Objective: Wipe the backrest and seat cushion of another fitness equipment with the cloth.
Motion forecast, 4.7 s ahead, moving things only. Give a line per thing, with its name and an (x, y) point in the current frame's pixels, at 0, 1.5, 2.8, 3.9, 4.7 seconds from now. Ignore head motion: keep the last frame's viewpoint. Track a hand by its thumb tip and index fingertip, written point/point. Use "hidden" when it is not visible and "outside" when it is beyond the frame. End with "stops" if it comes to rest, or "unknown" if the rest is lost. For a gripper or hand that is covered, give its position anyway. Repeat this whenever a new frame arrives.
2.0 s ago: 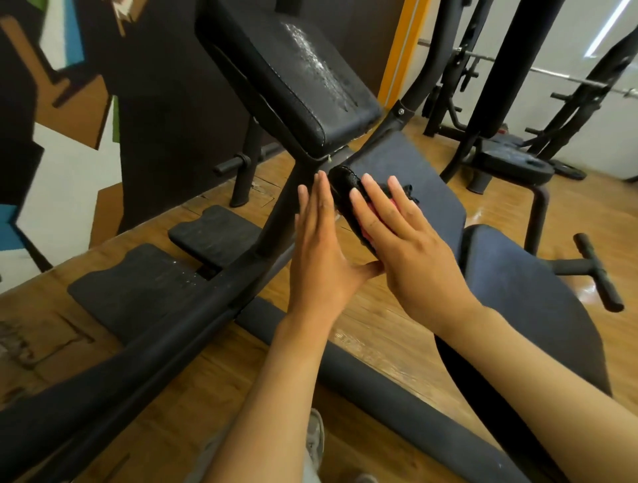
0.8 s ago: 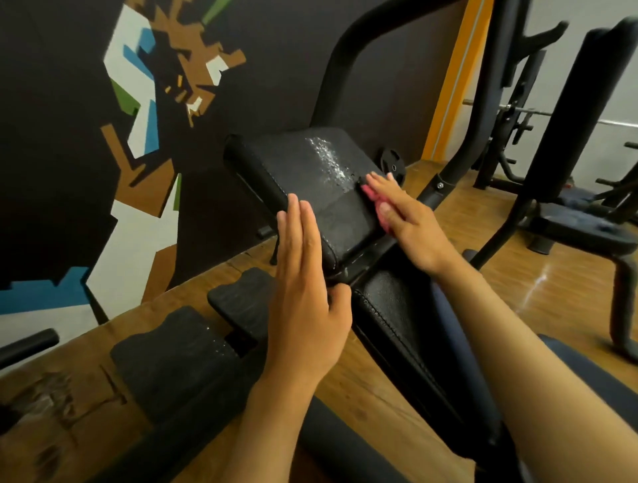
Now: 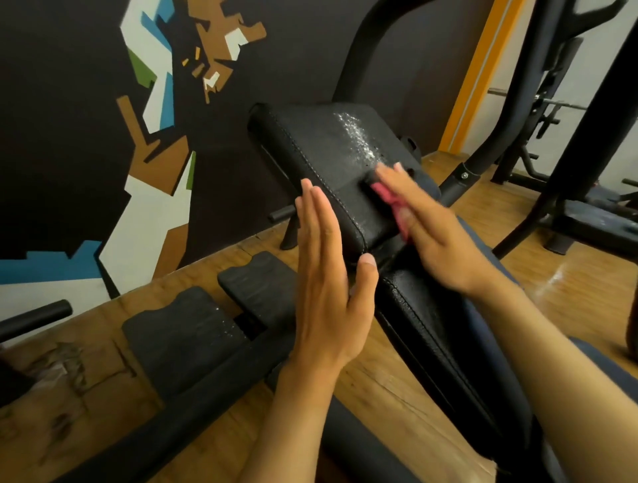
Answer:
pink and black cloth: (392, 202) (377, 112) (316, 127) (403, 140) (356, 178)
left hand: (364, 247)/(312, 190) (378, 239)/(312, 181) (358, 255)/(313, 185) (340, 259)/(305, 188) (347, 254)/(303, 183)
right hand: (400, 211)/(382, 174) (378, 116)/(371, 95) (335, 138)/(313, 102) (409, 160)/(395, 130) (365, 195)/(345, 154)

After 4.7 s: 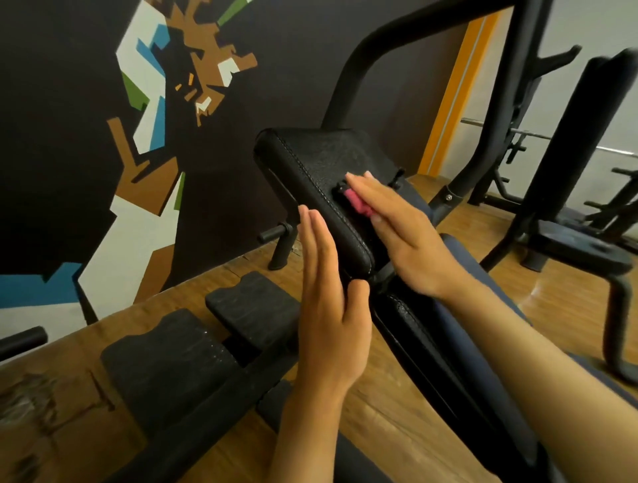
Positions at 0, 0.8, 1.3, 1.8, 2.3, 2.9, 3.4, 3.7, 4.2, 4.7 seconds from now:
pink and black cloth: (360, 200) (352, 193) (374, 172) (325, 182) (378, 221) (329, 209) (302, 144) (343, 213) (375, 236) (308, 153)
left hand: (354, 273)/(313, 205) (353, 270)/(312, 204) (348, 272)/(310, 202) (357, 273)/(309, 204) (379, 230)/(362, 169) (340, 237)/(343, 202) (299, 144)/(277, 111) (350, 231)/(327, 190) (373, 253)/(356, 212) (312, 159)/(290, 130)
right hand: (369, 216)/(349, 177) (368, 213)/(348, 173) (386, 190)/(372, 158) (339, 193)/(319, 157) (395, 217)/(387, 180) (356, 235)/(361, 168) (361, 217)/(366, 174) (377, 208)/(372, 180) (383, 227)/(365, 194) (378, 222)/(363, 189)

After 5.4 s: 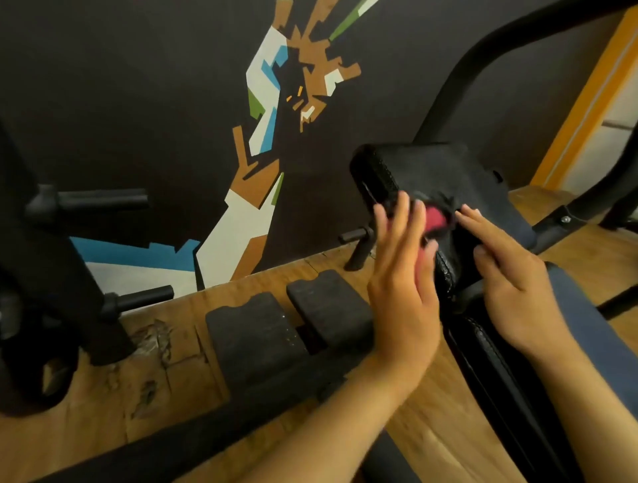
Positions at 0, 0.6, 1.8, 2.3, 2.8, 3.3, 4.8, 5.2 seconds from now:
pink and black cloth: (429, 221) (435, 241) (398, 184) (409, 212) (441, 267) (411, 203) (424, 155) (423, 158)
left hand: (433, 239)/(420, 200) (440, 260)/(426, 220) (407, 197)/(414, 173) (418, 231)/(429, 200) (446, 283)/(458, 250) (418, 223)/(427, 200) (411, 169)/(405, 151) (409, 177)/(412, 147)
right hand: (476, 248)/(459, 211) (476, 247)/(464, 212) (486, 245)/(469, 210) (483, 245)/(471, 210) (485, 245)/(469, 211) (489, 243)/(472, 214) (455, 202)/(439, 169) (463, 210)/(454, 172)

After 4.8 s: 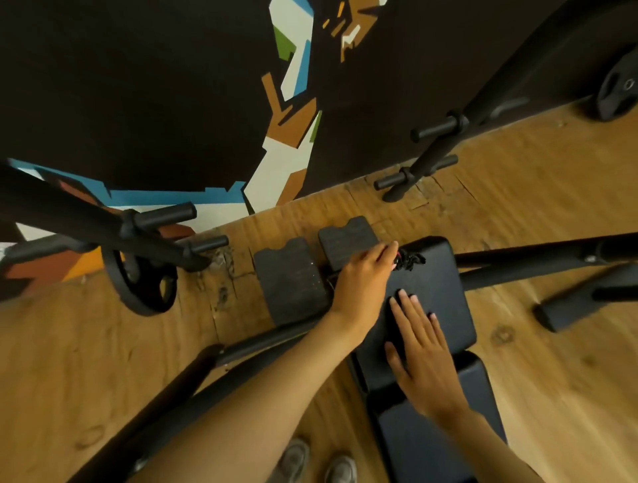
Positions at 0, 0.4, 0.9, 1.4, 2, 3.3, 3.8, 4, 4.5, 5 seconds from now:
pink and black cloth: (401, 260) (396, 268) (436, 258) (425, 261) (411, 266) (344, 278) (390, 258) (376, 261) (434, 262) (449, 252)
left hand: (383, 275)/(387, 249) (377, 287)/(390, 255) (410, 273)/(431, 243) (405, 274)/(425, 252) (387, 283)/(408, 252) (362, 317)/(319, 245) (372, 310)/(334, 239) (377, 307)/(343, 239) (404, 256)/(407, 225) (436, 250)/(437, 226)
right hand: (391, 339)/(396, 298) (404, 334)/(414, 293) (417, 322)/(432, 282) (423, 312)/(442, 281) (411, 310)/(429, 281) (338, 287)/(337, 264) (391, 258)/(385, 249) (383, 266)/(371, 254) (434, 283)/(445, 252) (460, 264)/(456, 235)

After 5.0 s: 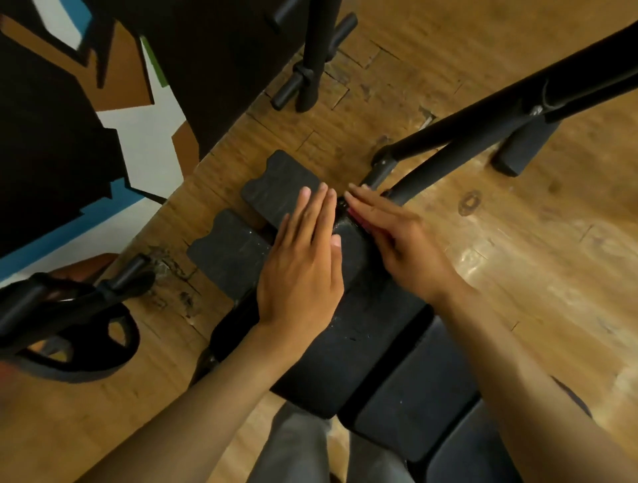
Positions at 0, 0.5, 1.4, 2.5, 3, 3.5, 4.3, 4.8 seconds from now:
pink and black cloth: (356, 214) (352, 217) (381, 245) (349, 223) (360, 229) (349, 220) (408, 272) (441, 309)
left hand: (332, 233)/(324, 191) (329, 232)/(322, 195) (333, 234)/(323, 192) (330, 234)/(324, 192) (332, 236)/(326, 194) (338, 234)/(326, 193) (337, 237)/(328, 189) (441, 364)/(431, 312)
right hand: (375, 222)/(356, 187) (362, 229)/(344, 198) (390, 255)/(373, 222) (365, 235)/(344, 196) (374, 245)/(353, 209) (364, 235)/(346, 194) (422, 292)/(408, 258) (469, 341)/(446, 300)

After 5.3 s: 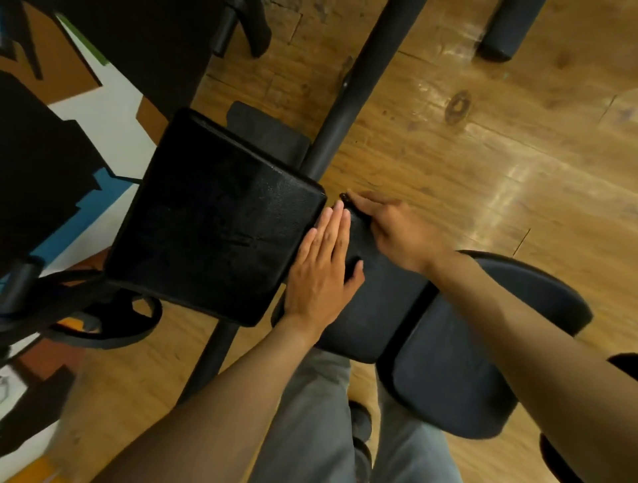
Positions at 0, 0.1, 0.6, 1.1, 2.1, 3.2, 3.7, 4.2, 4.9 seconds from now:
pink and black cloth: (347, 200) (356, 201) (351, 201) (369, 210) (399, 228) (403, 232) (386, 216) (349, 197) (380, 215)
right hand: (377, 223)/(348, 188) (394, 231)/(361, 197) (388, 229)/(355, 200) (406, 243)/(374, 210) (427, 255)/(400, 225) (429, 250)/(403, 225) (419, 234)/(385, 214) (373, 213)/(350, 198) (414, 236)/(384, 216)

